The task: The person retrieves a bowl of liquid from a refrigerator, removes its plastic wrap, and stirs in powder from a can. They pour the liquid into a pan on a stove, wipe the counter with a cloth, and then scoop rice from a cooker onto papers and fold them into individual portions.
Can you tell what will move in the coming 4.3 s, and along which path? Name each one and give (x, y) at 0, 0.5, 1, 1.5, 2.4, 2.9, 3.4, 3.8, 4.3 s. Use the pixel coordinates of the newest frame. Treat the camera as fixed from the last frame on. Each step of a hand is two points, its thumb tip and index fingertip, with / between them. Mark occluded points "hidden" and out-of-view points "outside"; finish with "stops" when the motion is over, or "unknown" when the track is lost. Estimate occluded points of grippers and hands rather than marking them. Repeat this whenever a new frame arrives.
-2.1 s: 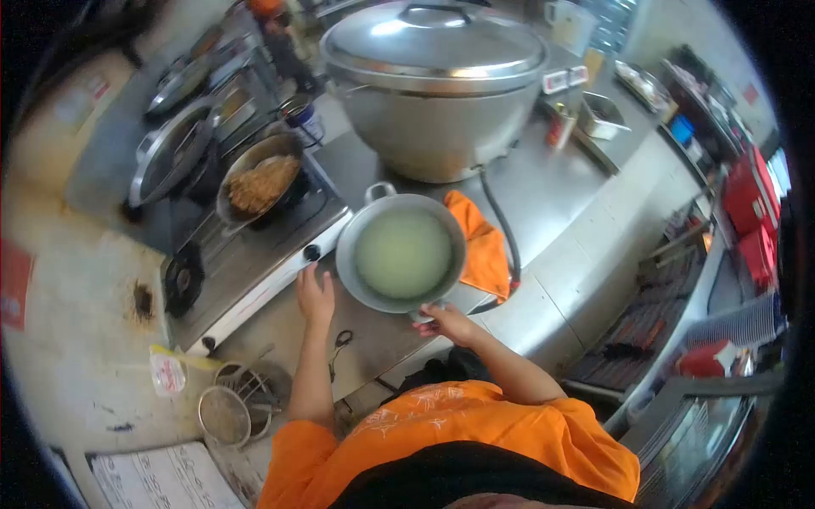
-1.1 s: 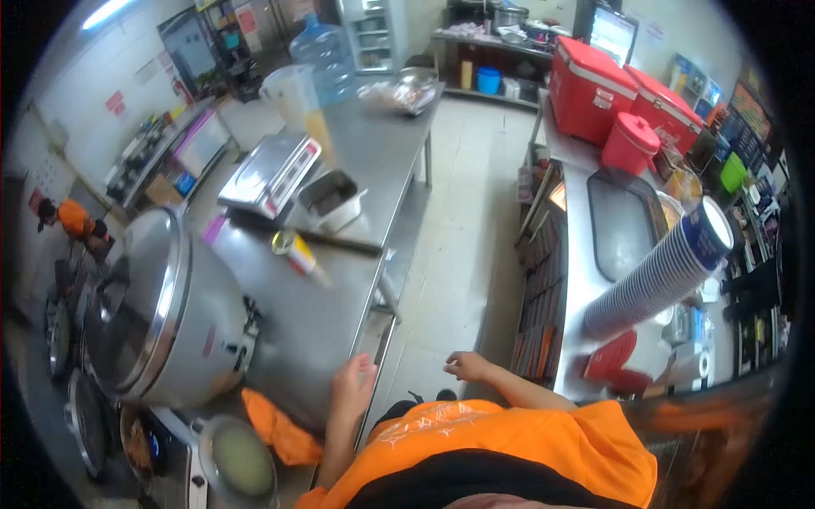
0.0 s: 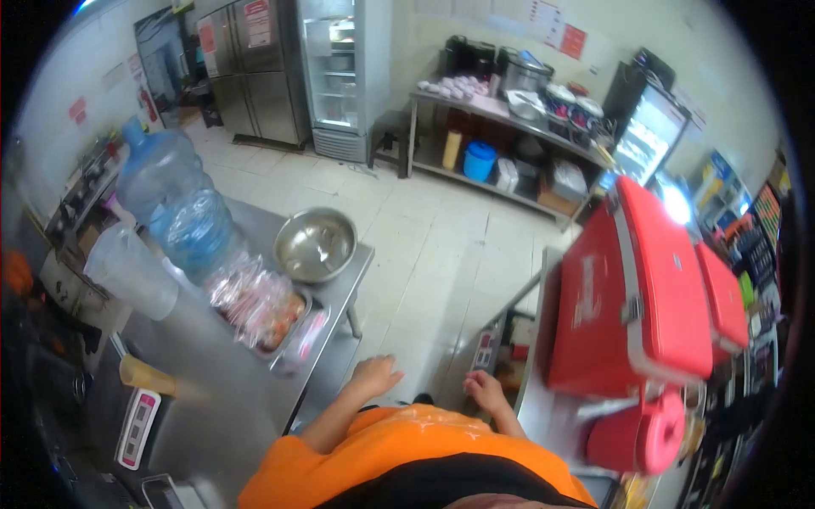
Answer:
glass refrigerator door: (331, 64) (331, 64) (331, 64) (331, 64) (339, 33) (326, 36) (342, 57) (337, 48) (346, 41)
left hand: (400, 375)/(391, 362) (417, 225)/(408, 227) (381, 161)/(374, 166) (341, 212)/(338, 220) (269, 144)/(267, 151) (230, 135)/(226, 141) (271, 105)/(270, 109) (285, 96)/(285, 100) (308, 75)/(309, 77)
right hand: (470, 380)/(470, 377) (493, 265)/(499, 269) (481, 211)/(486, 214) (373, 90)/(375, 92) (299, 36)/(301, 32) (293, 35)/(295, 35) (296, 35)/(311, 37) (297, 34)/(304, 31) (345, 64)/(348, 65)

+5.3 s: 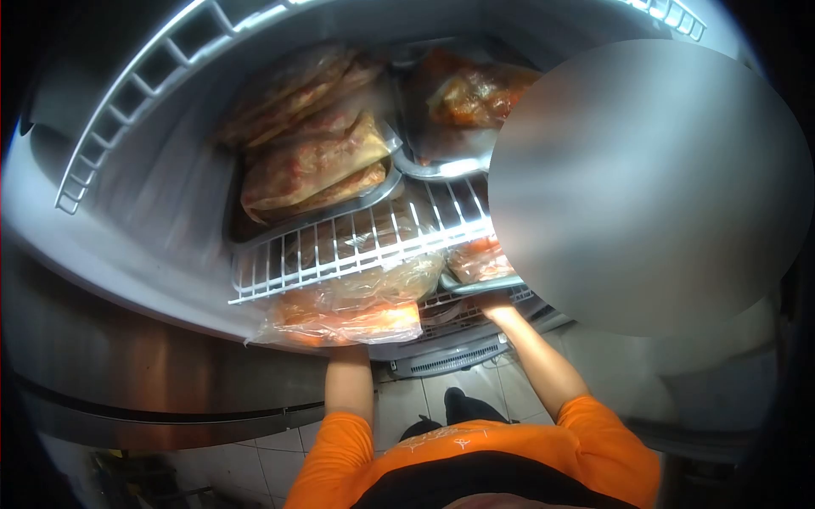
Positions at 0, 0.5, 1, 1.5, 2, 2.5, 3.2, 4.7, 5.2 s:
metal bowl of orange liquid: (448, 309) (446, 319) (472, 409) outside outside outside outside hidden hidden
clear plastic wrap: hidden (446, 321) (475, 426) outside outside hidden hidden hidden hidden
left hand: (362, 278)/(355, 269) (379, 297)/(370, 287) (427, 396)/(434, 394) outside outside outside outside unknown
right hand: (468, 279)/(469, 278) (491, 332)/(486, 334) (494, 473)/(488, 474) outside unknown

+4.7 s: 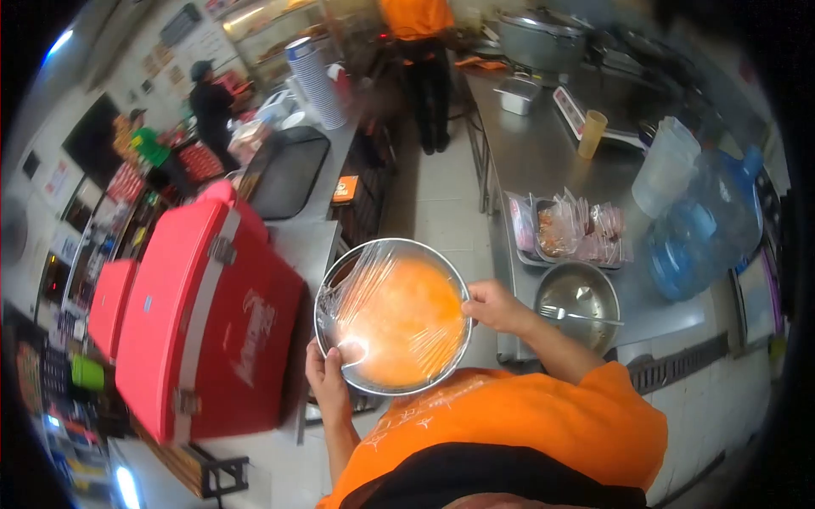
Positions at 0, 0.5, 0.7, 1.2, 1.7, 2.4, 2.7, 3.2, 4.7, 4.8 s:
metal bowl of orange liquid: (393, 317) (405, 166) (420, 129) (442, 83) (469, 69) (486, 70) stops
clear plastic wrap: (390, 313) (412, 193) (424, 159) (443, 109) (475, 90) (492, 91) (490, 89) (485, 68) (537, 85) (535, 87)
left hand: (334, 350)/(332, 336) (359, 177)/(361, 169) (379, 136)/(381, 131) (414, 79)/(419, 77) (452, 63)/(451, 64) (474, 64)/(468, 66) (472, 56)/(469, 58) (474, 56)/(481, 52) (549, 66)/(549, 70) (547, 67)/(545, 72)
right hand: (460, 308)/(452, 311) (455, 172)/(450, 175) (462, 137)/(459, 141) (466, 93)/(464, 97) (478, 76)/(478, 82) (492, 81)/(494, 84) (493, 84)/(494, 86) (474, 40)/(475, 39) (524, 75)/(527, 77) (528, 77)/(530, 78)

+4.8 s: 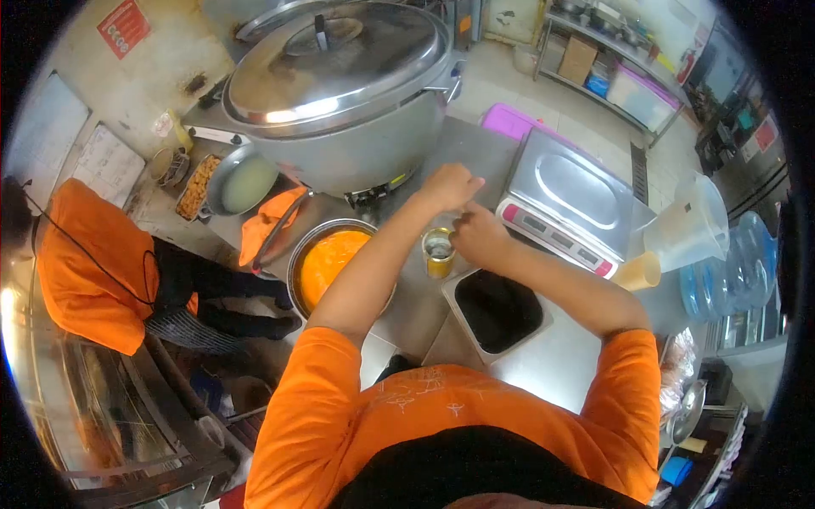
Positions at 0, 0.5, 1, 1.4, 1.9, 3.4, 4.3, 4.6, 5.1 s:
metal bowl of orange liquid: (336, 268) (336, 268) (347, 274) (350, 280) stops
clear plastic wrap: (441, 216) (415, 230) stops
metal spoon: (452, 232) (468, 235) (472, 232) (381, 261) (370, 258) (437, 227) stops
left hand: (478, 188)/(466, 192) (333, 228)/(334, 218) (296, 303)/(289, 282) (316, 324)/(300, 307) (303, 328)/(294, 315) (294, 363)/(290, 365) (293, 384)/(293, 386) (304, 391)/(303, 393) (330, 411)/(328, 414)
right hand: (465, 246)/(468, 243) (488, 235)/(486, 230) (498, 236)/(495, 229) (424, 262)/(417, 255) (413, 261)/(406, 255) (338, 291)/(339, 280) (294, 278)/(294, 270) (333, 296)/(331, 285) (295, 366)/(292, 359)

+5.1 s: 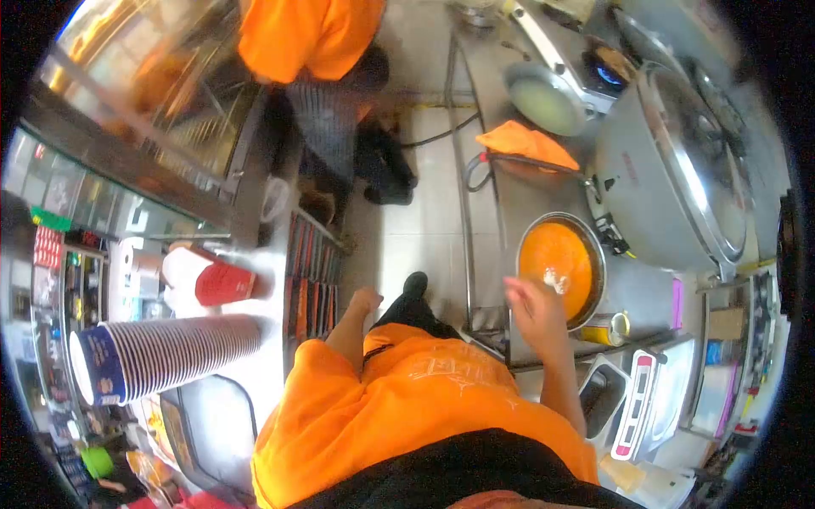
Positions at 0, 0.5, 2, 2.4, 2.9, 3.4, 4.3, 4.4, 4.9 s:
beige frying pan: (317, 207) (317, 207) (378, 210) (400, 159) (591, 42) hidden (705, 51) (681, 29) outside
left hand: (381, 303)/(372, 301) (373, 293)/(368, 295) (363, 290)/(354, 285) (358, 269)/(355, 265) (422, 216)/(411, 214) (446, 179)/(439, 178) (424, 154)/(419, 152) (418, 145)/(413, 144) (396, 139)/(392, 141)
right hand: (514, 293)/(513, 283) (370, 235)/(372, 237) (396, 269)/(404, 270) (449, 289)/(464, 290) (609, 250)/(624, 244) (728, 161)/(726, 168) (700, 64)/(699, 90) (681, 39)/(684, 69) outside

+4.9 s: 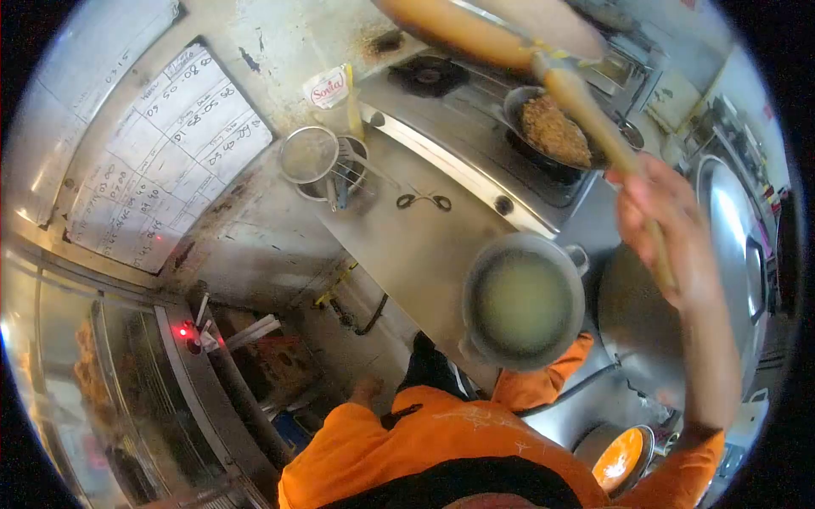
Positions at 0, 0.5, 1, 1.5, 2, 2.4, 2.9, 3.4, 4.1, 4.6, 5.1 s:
beige frying pan: (490, 25) (429, 55) (439, 59) stops
cooking oil pouch: (334, 94) (334, 94) (334, 94) (334, 94) (334, 94) (336, 97) (317, 47) (366, 16) (450, 26) (453, 36) (430, 36)
left hand: (377, 384)/(373, 384) (324, 298)/(327, 301) (376, 123)/(371, 118) (379, 118)/(377, 124) (368, 107)/(364, 115) (313, 85)/(311, 84) (296, 20)/(290, 26) outside outside (251, 222)/(259, 227) (293, 281)/(291, 281)
right hand: (632, 177)/(616, 187) (406, 96)/(412, 107) (403, 90)/(408, 99) (435, 92)/(445, 68) (503, 115)/(516, 88) (559, 168)/(575, 146) (570, 201)/(582, 179) (396, 103)/(438, 39) (465, 50)/(487, 24) (473, 46)/(483, 23) (455, 42)/(463, 20)

